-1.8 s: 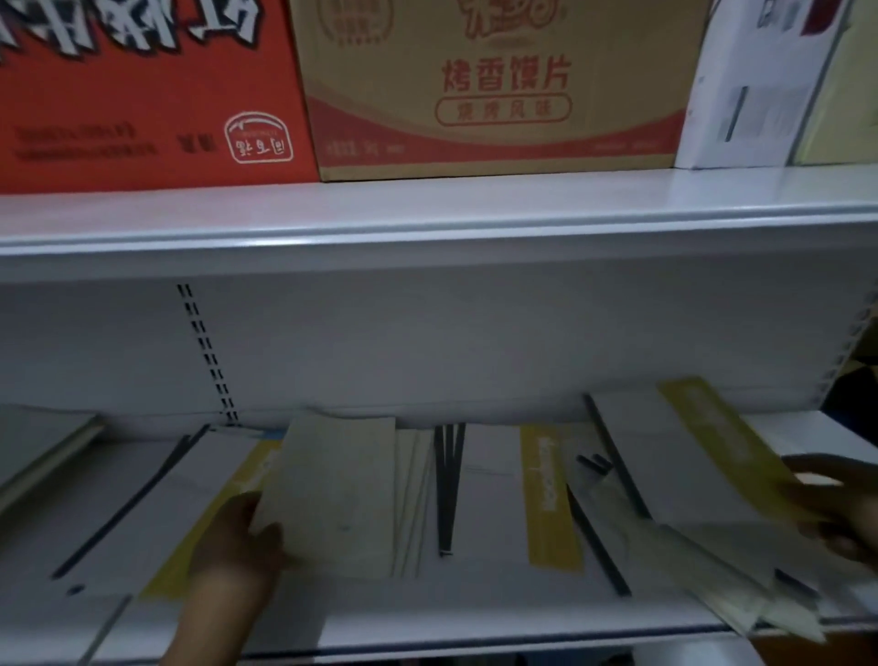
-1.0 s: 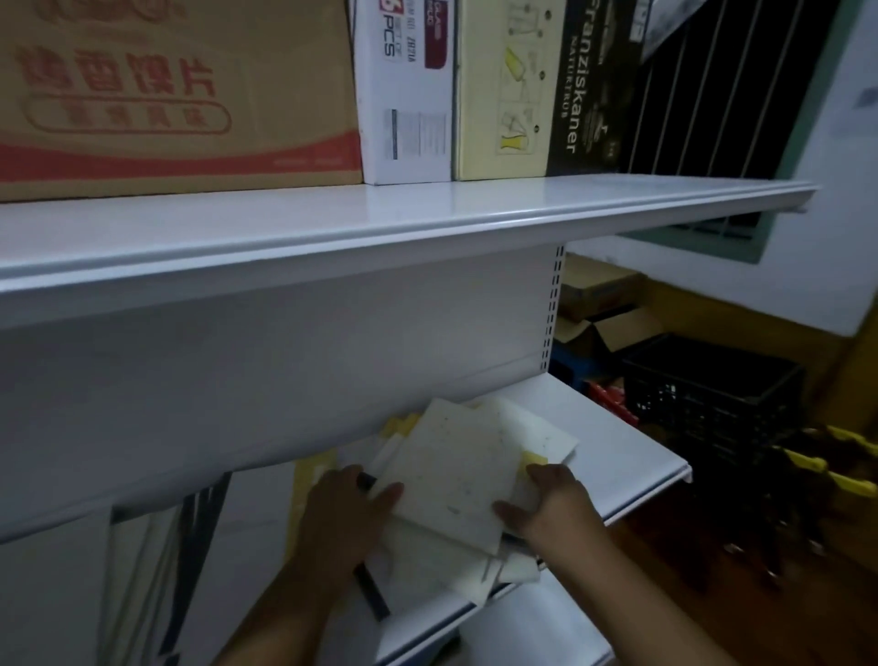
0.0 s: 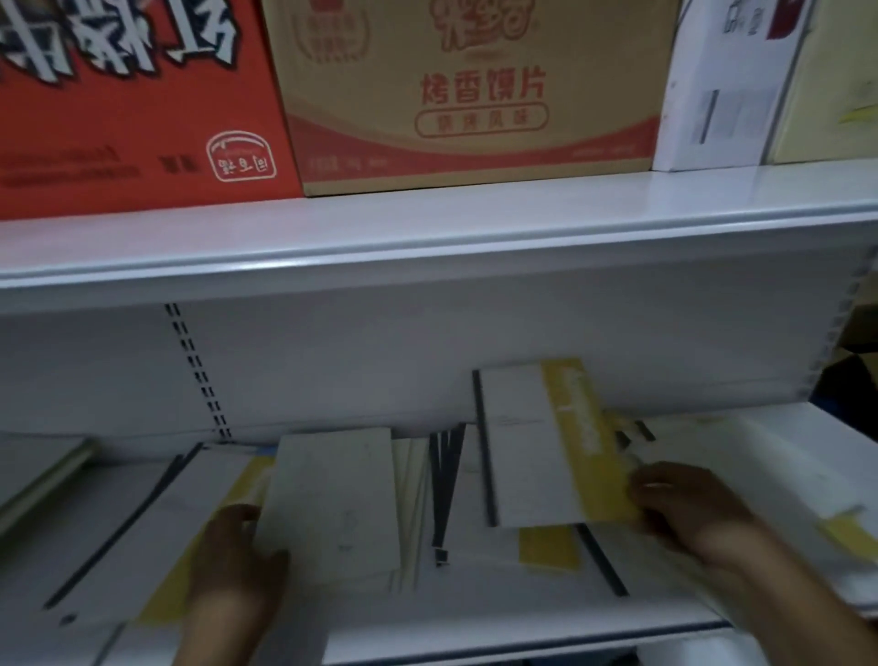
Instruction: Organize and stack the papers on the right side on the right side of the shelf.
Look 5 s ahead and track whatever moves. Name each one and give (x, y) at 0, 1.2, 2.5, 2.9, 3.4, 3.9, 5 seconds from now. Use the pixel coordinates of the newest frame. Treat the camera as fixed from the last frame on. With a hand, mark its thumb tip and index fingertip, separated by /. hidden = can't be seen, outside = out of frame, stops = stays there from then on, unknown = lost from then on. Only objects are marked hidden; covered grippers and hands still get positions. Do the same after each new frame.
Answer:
cream notebook: (333, 508) (405, 474) hidden hidden hidden hidden hidden
white notebook with yellow stripe: (549, 442) (526, 478) hidden hidden hidden hidden hidden
cream notebook: (748, 474) (693, 473) (440, 488) (440, 488) hidden hidden hidden
white notebook with yellow stripe: (840, 536) (821, 518) (494, 474) (494, 474) hidden hidden hidden
cream notebook: hidden hidden (730, 503) (679, 471) (356, 492) (395, 461) (395, 461)
white notebook with yellow stripe: hidden hidden (841, 520) (810, 489) (517, 492) (563, 486) (563, 486)
cream notebook: hidden hidden hidden hidden (715, 521) (709, 524) (448, 442)
white notebook with yellow stripe: hidden hidden hidden hidden (621, 444) (621, 444) (671, 476)
left hand: (288, 561)/(262, 530) (651, 470)/(637, 442) (644, 498)/(600, 462) (595, 472)/(574, 455) (316, 526)/(269, 511) (641, 499)/(614, 466) (412, 465)/(408, 443)
right hand: (633, 498)/(625, 502) (823, 543)/(867, 548) (750, 554)/(818, 541) (846, 534)/(830, 518) (534, 510)/(546, 523) (812, 545)/(823, 528) (762, 495)/(790, 485)

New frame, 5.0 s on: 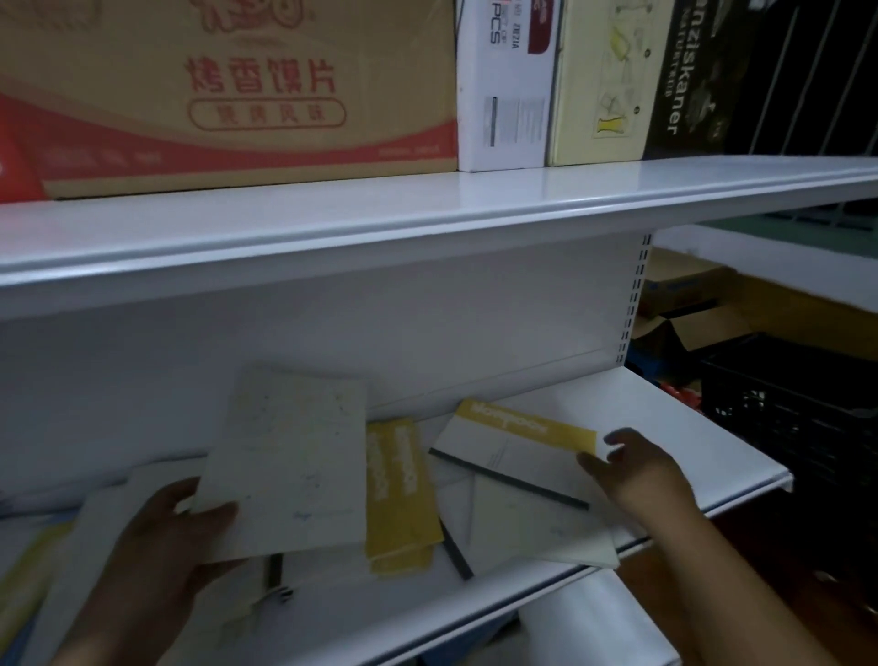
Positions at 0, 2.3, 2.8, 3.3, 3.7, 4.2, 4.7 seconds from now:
stack of yellow and blue striped notebooks: (25, 577) (25, 577) (25, 577) (25, 577) outside outside outside
cream notebook: (288, 464) (158, 548) (158, 548) hidden hidden hidden hidden
white notebook with yellow stripe: (519, 450) hidden (327, 498) (327, 498) (327, 498) (327, 498) hidden
cream notebook: (542, 522) hidden (219, 498) (170, 546) (170, 546) (170, 546) hidden

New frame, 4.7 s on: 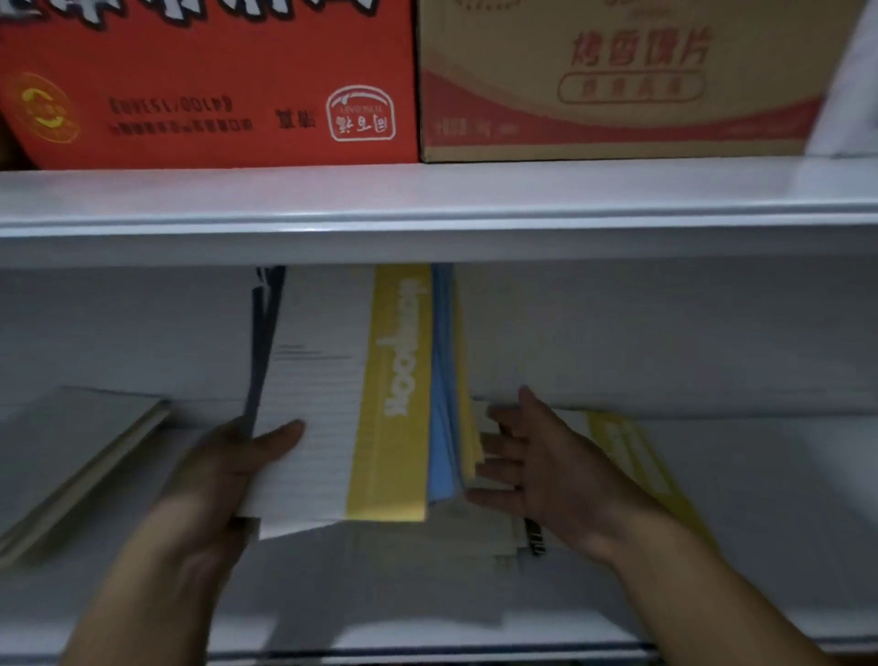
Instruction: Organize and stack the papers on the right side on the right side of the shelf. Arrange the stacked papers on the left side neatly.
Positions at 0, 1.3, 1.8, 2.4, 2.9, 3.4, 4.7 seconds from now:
stack of yellow and blue striped notebooks: (354, 398) (730, 465) stops
stack of cream notebooks: (62, 460) (62, 460) (62, 460) (62, 460) (62, 460) (62, 460) (64, 481)
stack of cream notebooks: (439, 542) (442, 480) (430, 466) (309, 455) (314, 452) (318, 449) (278, 471)
left hand: (312, 431)/(321, 416) (414, 472)/(369, 469) (419, 445)/(415, 456) (278, 525)/(282, 433) unknown
right hand: (510, 394)/(476, 401) (485, 492)/(491, 456) (464, 530)/(479, 467) (321, 473)/(381, 405) unknown

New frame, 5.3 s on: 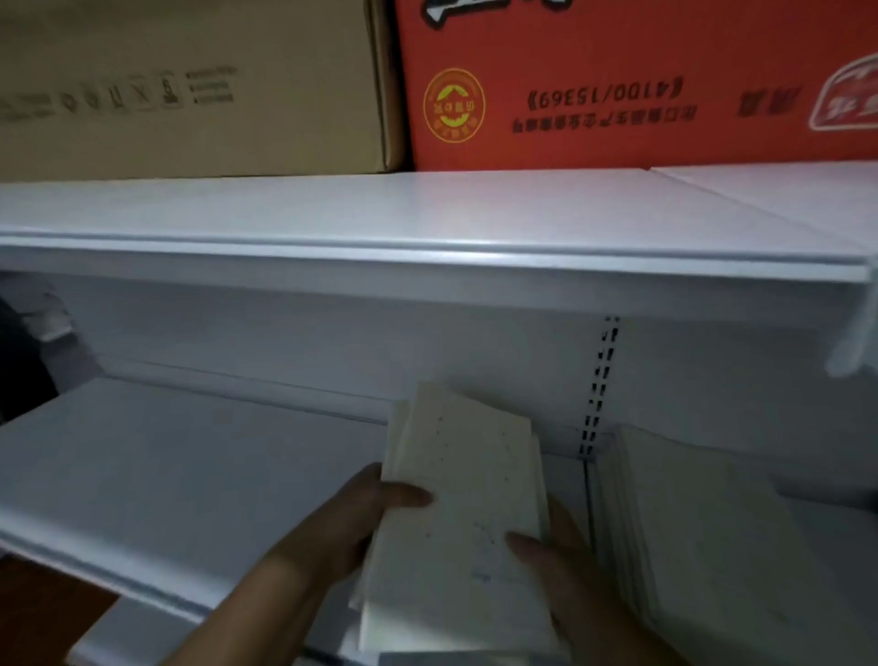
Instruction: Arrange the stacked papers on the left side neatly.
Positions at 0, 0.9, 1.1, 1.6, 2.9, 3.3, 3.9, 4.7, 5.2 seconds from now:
stack of cream notebooks: (460, 522) (470, 475) (473, 464) (454, 453) (475, 495) (479, 493) (487, 491) (492, 485) (490, 493)
stack of cream notebooks: (720, 549) (720, 549) (720, 549) (720, 549) (720, 549) (718, 556) (661, 538) (646, 531) (644, 535)
left hand: (433, 502)/(449, 480) (415, 523)/(421, 416) (412, 522)/(425, 422) (409, 524)/(428, 428) (437, 465)/(445, 497) unknown
right hand: (492, 534)/(512, 487) (470, 497)/(522, 434) (502, 431)/(560, 413) (465, 437)/(526, 397) (498, 476)/(505, 506) (792, 555)/(774, 562) (692, 531)/(686, 497) (671, 664)/(688, 504) (564, 635)/(589, 493)

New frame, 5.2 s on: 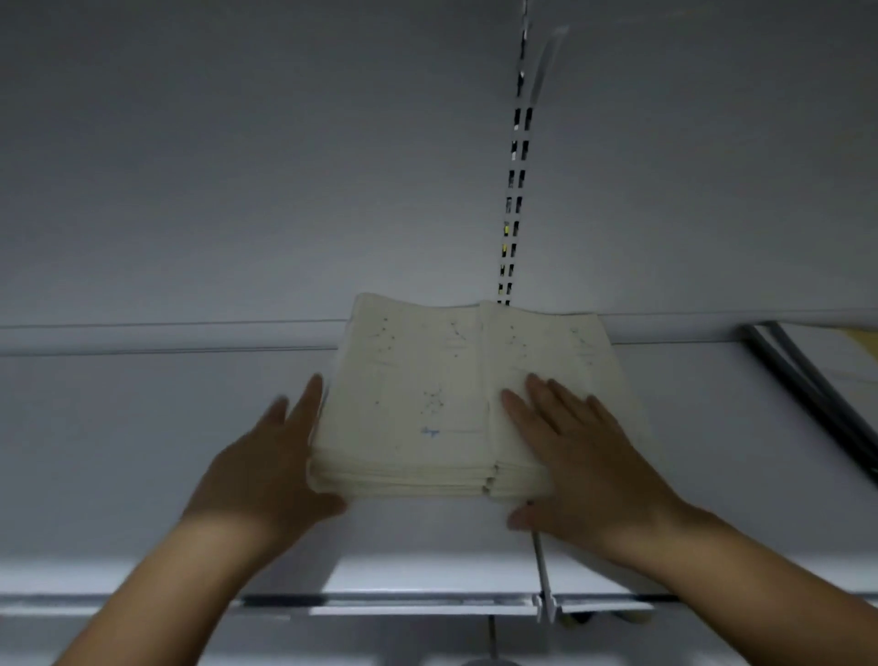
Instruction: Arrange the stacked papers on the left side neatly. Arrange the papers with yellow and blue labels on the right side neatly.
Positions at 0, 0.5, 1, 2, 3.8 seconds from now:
stack of cream notebooks: (409, 395) (398, 394) (401, 393) (409, 387) (436, 389)
stack of white notebooks with yellow stripe: (826, 384) (826, 384) (826, 384) (826, 384) outside
left hand: (357, 484)/(329, 351) (363, 493)/(355, 415) (361, 419)/(369, 366) (349, 383)/(377, 376) (759, 367)/(759, 360)
right hand: (495, 508)/(508, 373) (476, 503)/(488, 381) (609, 409)/(606, 382) (622, 413)/(590, 367) (847, 382)/(832, 357)

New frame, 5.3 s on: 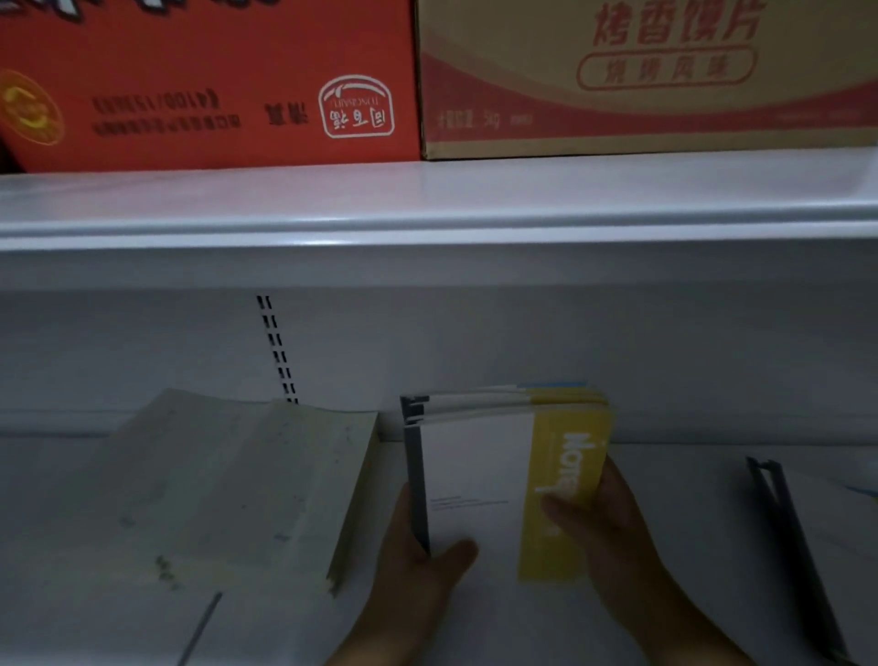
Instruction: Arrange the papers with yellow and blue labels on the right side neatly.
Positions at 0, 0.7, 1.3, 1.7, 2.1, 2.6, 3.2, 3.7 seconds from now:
stack of yellow and blue striped notebooks: (830, 556) (830, 556) (830, 556) (830, 556) (830, 556) outside outside (665, 502)
stack of white notebooks with yellow stripe: (505, 488) (510, 506) (489, 519) (427, 498) stops
left hand: (481, 550)/(455, 486) (483, 570)/(467, 515) (441, 535)/(383, 446) (411, 593)/(443, 526) (395, 563)/(430, 518) (833, 607)/(782, 555) (868, 570)/(844, 527) (614, 534)/(560, 460)
right hand: (540, 504)/(543, 459) (553, 506)/(562, 474) (539, 495)/(530, 507) (469, 481)/(468, 497) (468, 493)/(461, 498) outside outside (684, 518)/(683, 482)

